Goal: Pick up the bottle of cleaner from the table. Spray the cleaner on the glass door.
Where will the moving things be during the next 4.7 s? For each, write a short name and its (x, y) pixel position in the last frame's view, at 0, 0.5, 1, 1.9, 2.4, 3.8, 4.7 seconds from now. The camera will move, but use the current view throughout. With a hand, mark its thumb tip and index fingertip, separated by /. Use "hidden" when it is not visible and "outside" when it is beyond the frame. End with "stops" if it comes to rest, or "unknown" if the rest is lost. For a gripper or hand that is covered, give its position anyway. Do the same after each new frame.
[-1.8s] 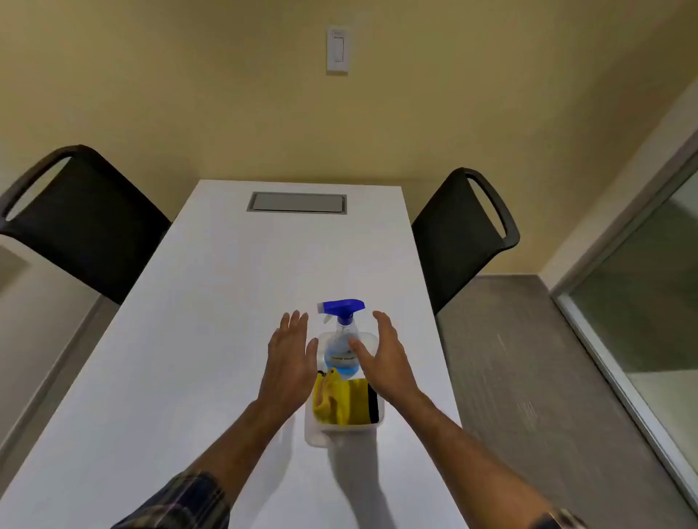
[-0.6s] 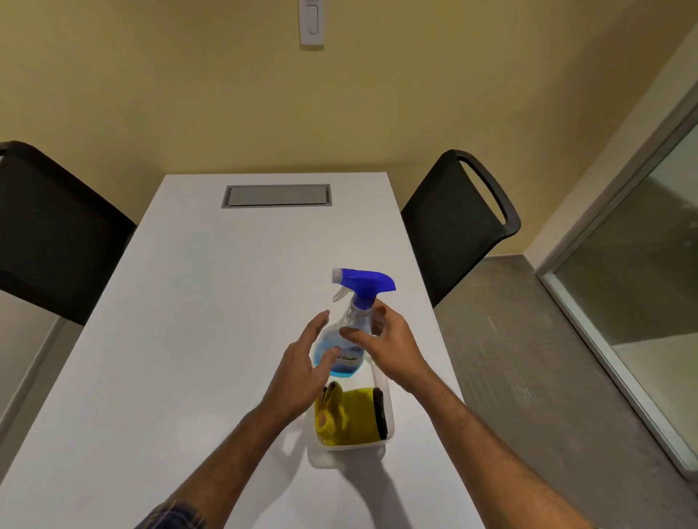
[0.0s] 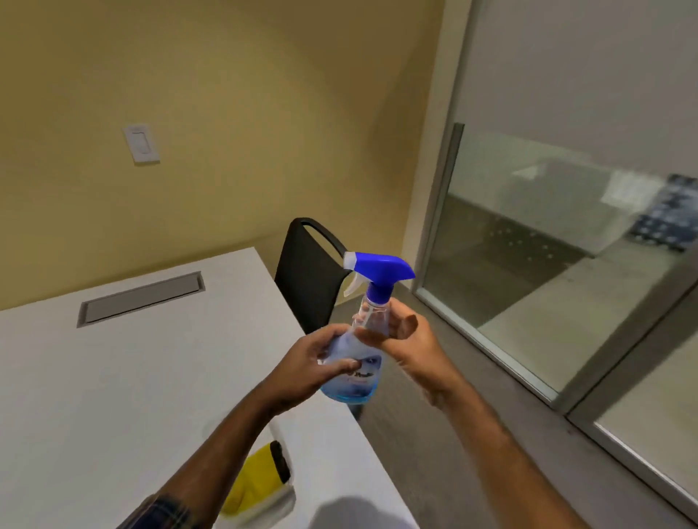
clear spray bottle with blue trigger head: (364, 336) outside outside outside outside outside outside
left hand: (358, 359)/(360, 333) outside outside outside outside outside outside
right hand: (359, 334)/(363, 304) outside outside outside outside outside outside

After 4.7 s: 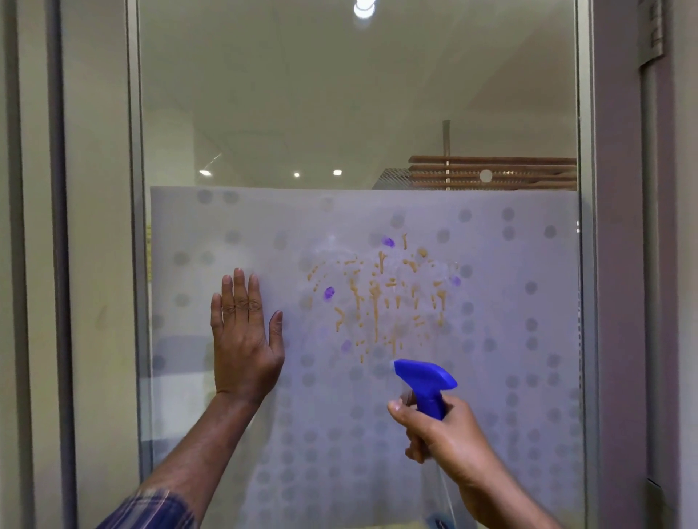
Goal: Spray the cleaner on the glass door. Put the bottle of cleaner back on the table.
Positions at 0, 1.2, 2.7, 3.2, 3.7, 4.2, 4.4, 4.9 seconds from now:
clear spray bottle with blue trigger head: (433, 458) outside hidden hidden hidden hidden hidden hidden
left hand: (271, 310)/(244, 276) outside/(390, 519) unknown
right hand: (390, 409)/(402, 415) (440, 512)/(424, 481) unknown

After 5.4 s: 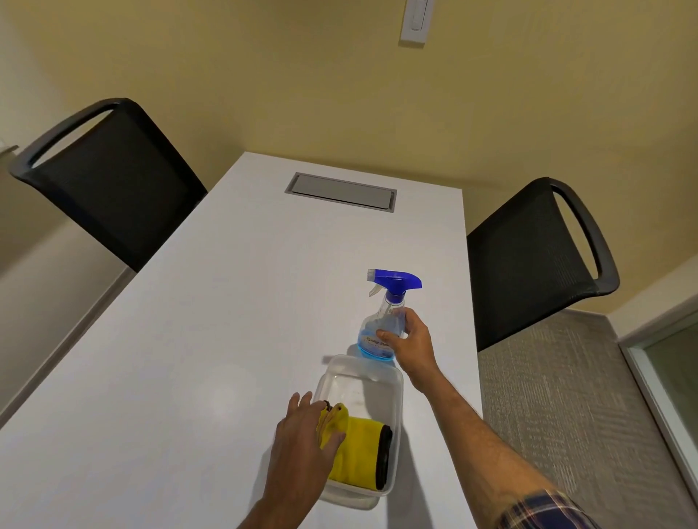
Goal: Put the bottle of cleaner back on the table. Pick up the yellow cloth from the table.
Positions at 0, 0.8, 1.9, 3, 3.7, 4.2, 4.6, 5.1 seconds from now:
yellow cloth with black trim: (354, 447) (354, 447) (354, 447) (346, 452) (345, 439) (353, 432) (360, 426) (386, 446)
left hand: (345, 424)/(325, 396) (338, 423)/(327, 404) (351, 464)/(324, 409) (356, 470)/(321, 427) (356, 475)/(317, 411) (360, 470)/(312, 405) (347, 436)/(321, 404) (335, 410)/(335, 374)
right hand: (380, 330)/(389, 314) (378, 336)/(388, 315) (343, 437)/(351, 408) (339, 439)/(352, 425) (355, 433)/(360, 421) (371, 434)/(379, 428) (380, 430)/(387, 418) (442, 405)/(458, 378)

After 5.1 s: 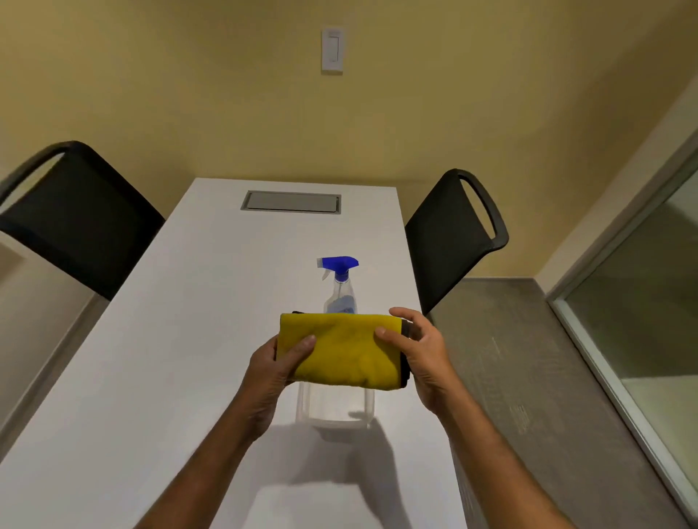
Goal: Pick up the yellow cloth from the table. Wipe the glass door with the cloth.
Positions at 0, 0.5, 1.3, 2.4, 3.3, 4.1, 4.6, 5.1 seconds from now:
yellow cloth with black trim: (344, 350) (444, 339) hidden hidden hidden hidden hidden hidden
left hand: (307, 339)/(305, 324) (393, 304)/(395, 289) outside unknown
right hand: (381, 327)/(391, 310) (492, 342)/(495, 329) unknown

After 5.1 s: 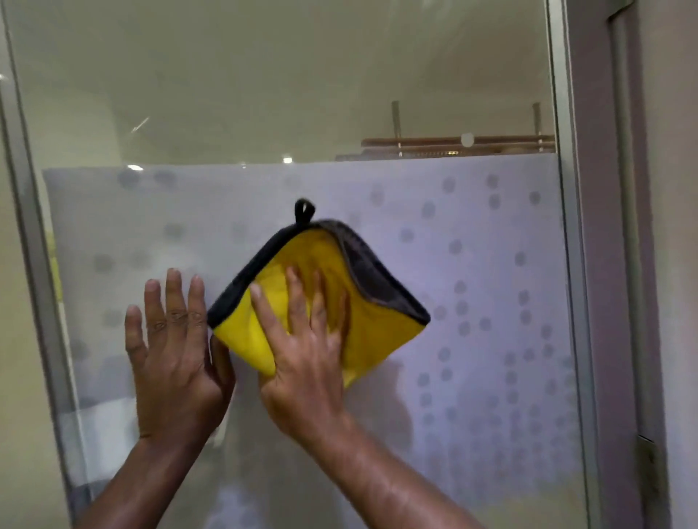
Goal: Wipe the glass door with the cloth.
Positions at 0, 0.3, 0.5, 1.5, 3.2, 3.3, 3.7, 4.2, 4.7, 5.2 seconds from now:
yellow cloth with black trim: (317, 303) (479, 341) (510, 262) (452, 435) hidden (525, 371) (427, 221) (310, 444) outside outside
left hand: (214, 328)/(185, 280) (218, 324)/(185, 279) (217, 325)/(184, 280) (194, 318)/(143, 282) (191, 316)/(147, 279) (192, 317)/(146, 280) (192, 317)/(146, 280) (175, 318)/(151, 278) (195, 400)/(196, 358) outside
right hand: (279, 366)/(261, 282) (427, 376)/(449, 313) (452, 244)/(481, 216) (433, 433)/(430, 384) unknown

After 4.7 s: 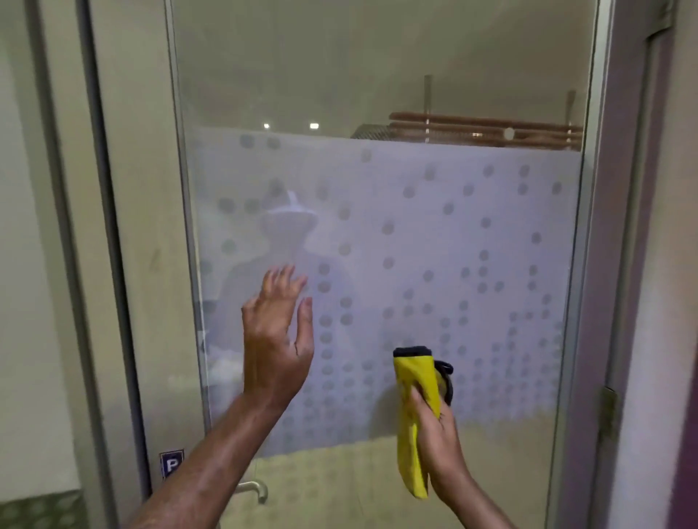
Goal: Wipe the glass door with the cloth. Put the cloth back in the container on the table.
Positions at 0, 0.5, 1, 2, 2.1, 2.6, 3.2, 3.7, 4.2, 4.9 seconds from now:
yellow cloth with black trim: (419, 414) (448, 483) outside hidden hidden hidden hidden hidden hidden hidden
left hand: (303, 303)/(301, 277) (342, 429)/(382, 456) outside unknown
right hand: (407, 390)/(400, 374) (426, 447)/(405, 444) outside unknown

